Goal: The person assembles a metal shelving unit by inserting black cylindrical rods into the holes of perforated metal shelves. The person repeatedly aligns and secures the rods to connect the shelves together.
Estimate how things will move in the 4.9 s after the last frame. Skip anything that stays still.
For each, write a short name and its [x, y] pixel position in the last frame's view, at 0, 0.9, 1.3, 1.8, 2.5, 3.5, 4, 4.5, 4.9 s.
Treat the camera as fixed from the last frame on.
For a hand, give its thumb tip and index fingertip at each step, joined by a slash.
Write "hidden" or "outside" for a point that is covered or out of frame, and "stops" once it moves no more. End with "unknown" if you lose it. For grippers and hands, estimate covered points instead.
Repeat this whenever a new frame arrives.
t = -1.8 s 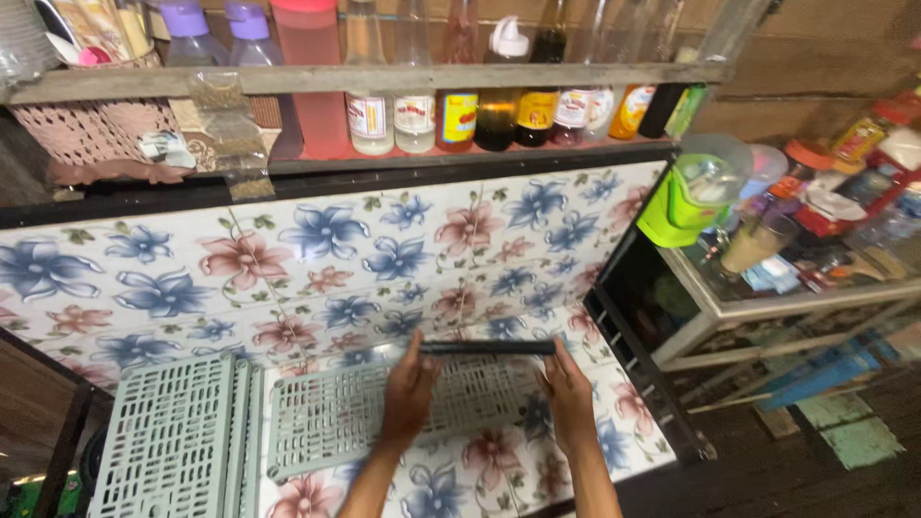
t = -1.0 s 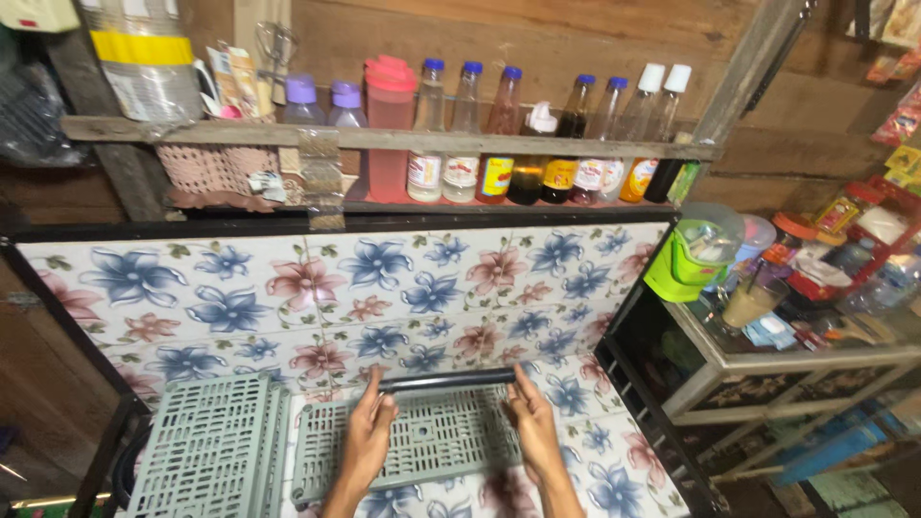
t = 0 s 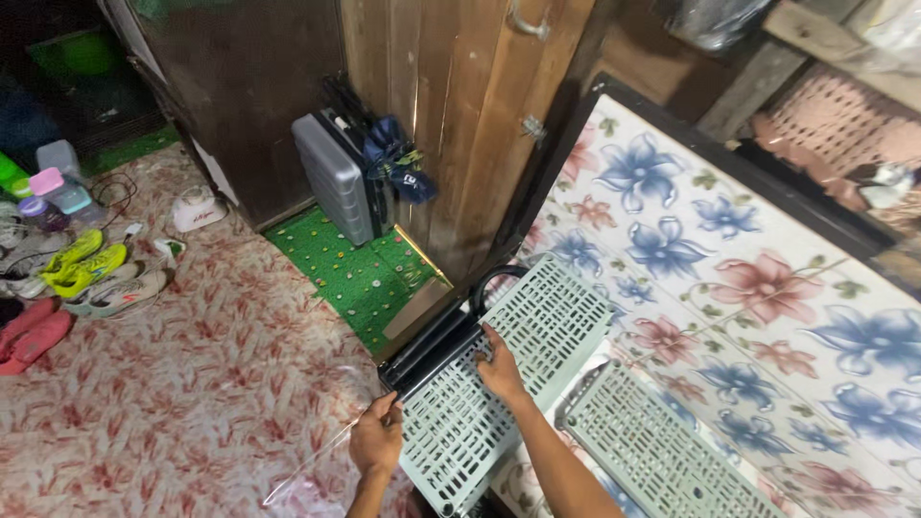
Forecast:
pale green perforated shelf panel: [673, 463] [673, 463] [673, 463] [673, 463] [673, 463] [673, 463] [707, 491] [707, 499] outside
left hand: [398, 401]/[391, 391] [523, 425]/[531, 399] [618, 487]/[621, 442] outside/[657, 483] [622, 487]/[626, 442] [678, 428]/[665, 383] [727, 468]/[721, 437] [735, 467]/[738, 454] [791, 475]/[818, 477]
right hand: [478, 352]/[484, 320] [587, 444]/[602, 420] [634, 510]/[649, 471] outside/[668, 495] outside outside/[811, 517] outside outside outside

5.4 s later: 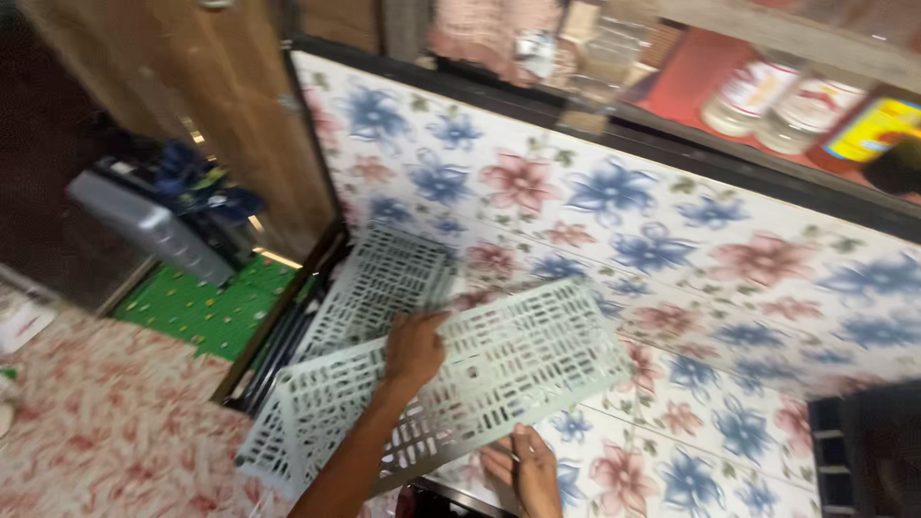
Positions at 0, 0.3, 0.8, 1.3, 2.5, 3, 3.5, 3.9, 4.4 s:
pale green perforated shelf panel: [458, 378] [376, 357] [355, 333] stops
left hand: [433, 338]/[446, 312] [330, 349]/[329, 323] [312, 344]/[304, 315] [332, 337]/[326, 311] [457, 301]/[523, 282] [469, 296]/[536, 277] [565, 310]/[568, 271] [619, 375]/[616, 300] [592, 379]/[577, 308]
right hand: [520, 427]/[505, 427] [435, 371]/[425, 377] [400, 341]/[399, 334] [405, 356]/[419, 340] [815, 439]/[754, 367] [820, 426]/[752, 355] [788, 399]/[753, 354] [668, 393]/[693, 348] [646, 384]/[662, 341]

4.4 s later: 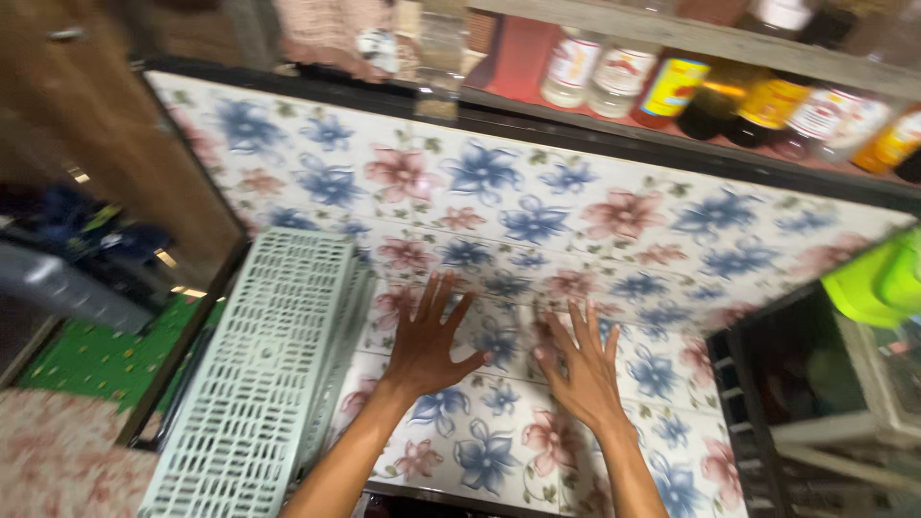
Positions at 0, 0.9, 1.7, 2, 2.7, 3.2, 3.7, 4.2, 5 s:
pale green perforated shelf panel: [266, 353] [266, 353] [266, 353] [278, 353] [333, 363] [402, 386] [473, 401] [478, 393] [499, 356]
left hand: [489, 357]/[469, 292] [274, 414]/[235, 394] [253, 369]/[229, 344] [258, 333]/[235, 317] [311, 313]/[296, 296] [436, 328]/[428, 300] [515, 375]/[515, 342] [504, 381]/[499, 337] [410, 400]/[398, 359]
right hand: [539, 353]/[549, 311] [311, 410]/[295, 380] [315, 355]/[297, 339] [321, 335]/[337, 306] [371, 385]/[388, 370] [456, 416]/[446, 409] [504, 431]/[484, 447] [507, 440]/[520, 432] [534, 449]/[551, 410]

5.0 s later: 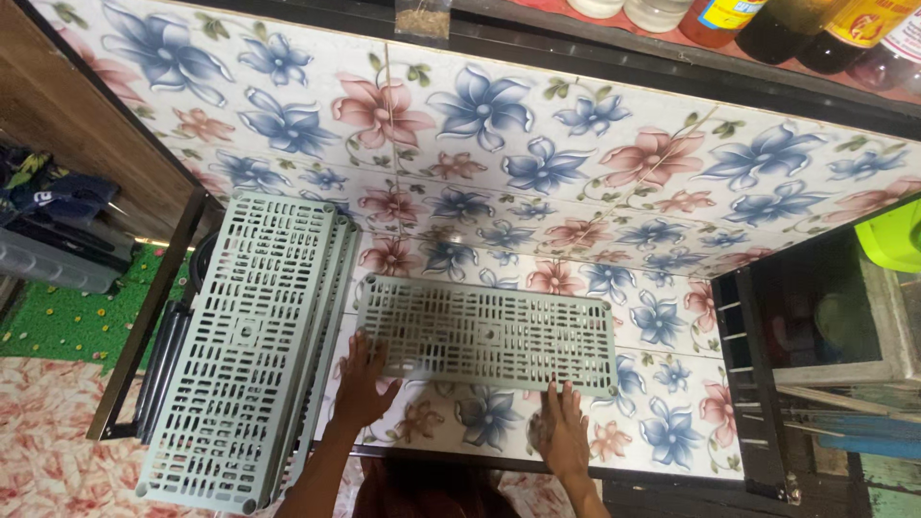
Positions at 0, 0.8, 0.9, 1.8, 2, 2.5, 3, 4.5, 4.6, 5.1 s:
black cylindrical rod: hidden hidden hidden hidden hidden hidden [179, 390] [444, 343] [464, 344] [584, 347]
left hand: [401, 382]/[384, 339] [407, 377]/[389, 332] [414, 380]/[395, 338] [412, 395]/[388, 353] [391, 412]/[361, 373] [199, 457]/[171, 446] [171, 444]/[142, 442] [429, 373]/[409, 332] [448, 368]/[429, 326] [569, 347]/[569, 309]
right hand: [535, 422]/[553, 381] [540, 413]/[560, 371] [539, 413]/[561, 372] [537, 414]/[560, 376] [476, 409]/[492, 369] [265, 395]/[263, 358] [204, 347]/[206, 310] [480, 373]/[495, 345] [498, 375]/[511, 348] [596, 406]/[618, 386]

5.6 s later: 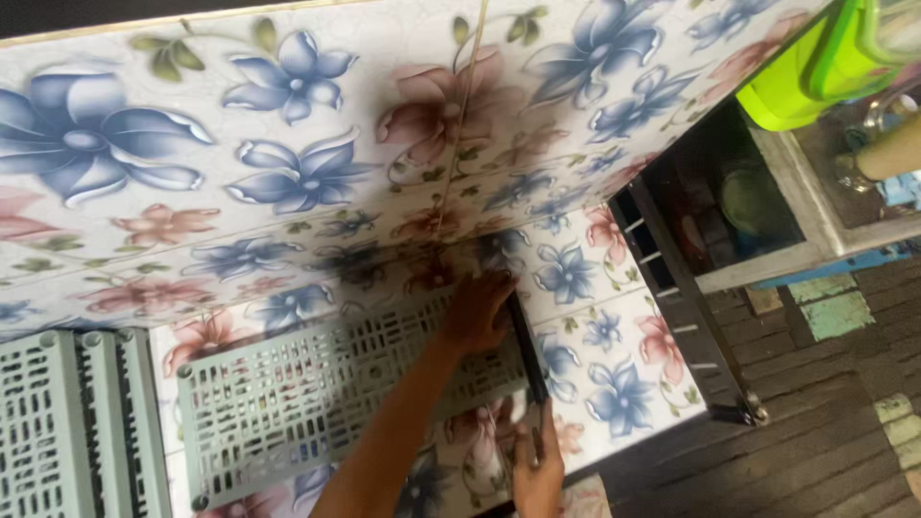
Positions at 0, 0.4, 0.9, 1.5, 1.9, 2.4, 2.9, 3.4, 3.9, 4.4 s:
black cylindrical rod: [525, 342] [521, 331] [528, 273] [519, 252] stops
left hand: [504, 319]/[514, 277] [500, 303]/[506, 262] [506, 284]/[501, 264] [504, 276]/[494, 264] stops
right hand: [525, 431]/[550, 400] [530, 389]/[548, 371] [544, 277]/[562, 257] [520, 233]/[540, 225] [524, 239]/[541, 220] [514, 233]/[533, 225] [519, 235]/[536, 224] [519, 237]/[529, 221] [523, 236]/[533, 212] [521, 234]/[530, 212]

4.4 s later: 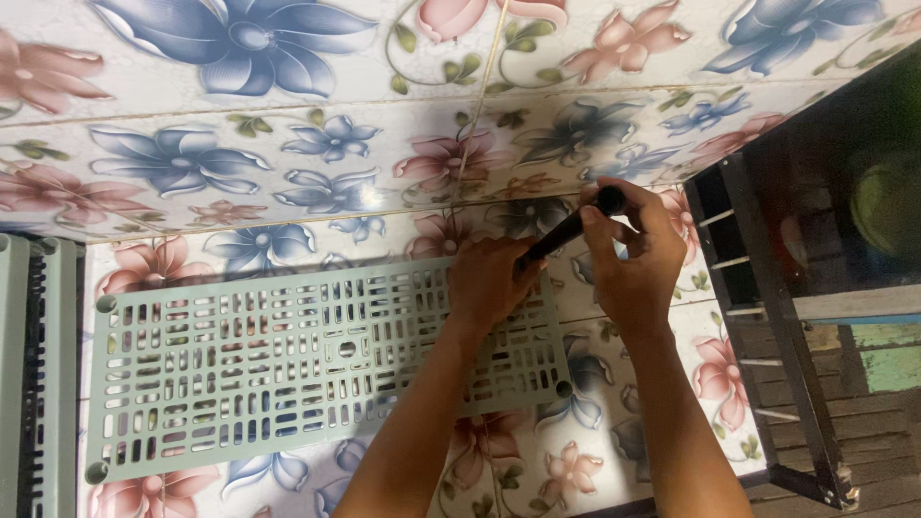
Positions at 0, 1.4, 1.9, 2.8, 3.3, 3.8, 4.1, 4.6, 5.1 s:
black cylindrical rod: [567, 230] [557, 232] [559, 229] [561, 229] [560, 230] [560, 231] [566, 229] [571, 232] [587, 238]
left hand: [544, 264]/[535, 245] [543, 265]/[533, 245] [539, 266]/[530, 247] [538, 267]/[530, 248] [541, 264]/[533, 245] [540, 266]/[530, 247] [542, 265]/[532, 247] [543, 265]/[534, 250] [505, 299]/[493, 260]
right hand: [584, 208]/[603, 177] [581, 211]/[599, 173] [581, 211]/[604, 173] [573, 203]/[607, 192] [568, 205]/[606, 195] [569, 205]/[607, 190] [584, 215]/[597, 184] [585, 216]/[596, 196] [563, 276]/[598, 236]

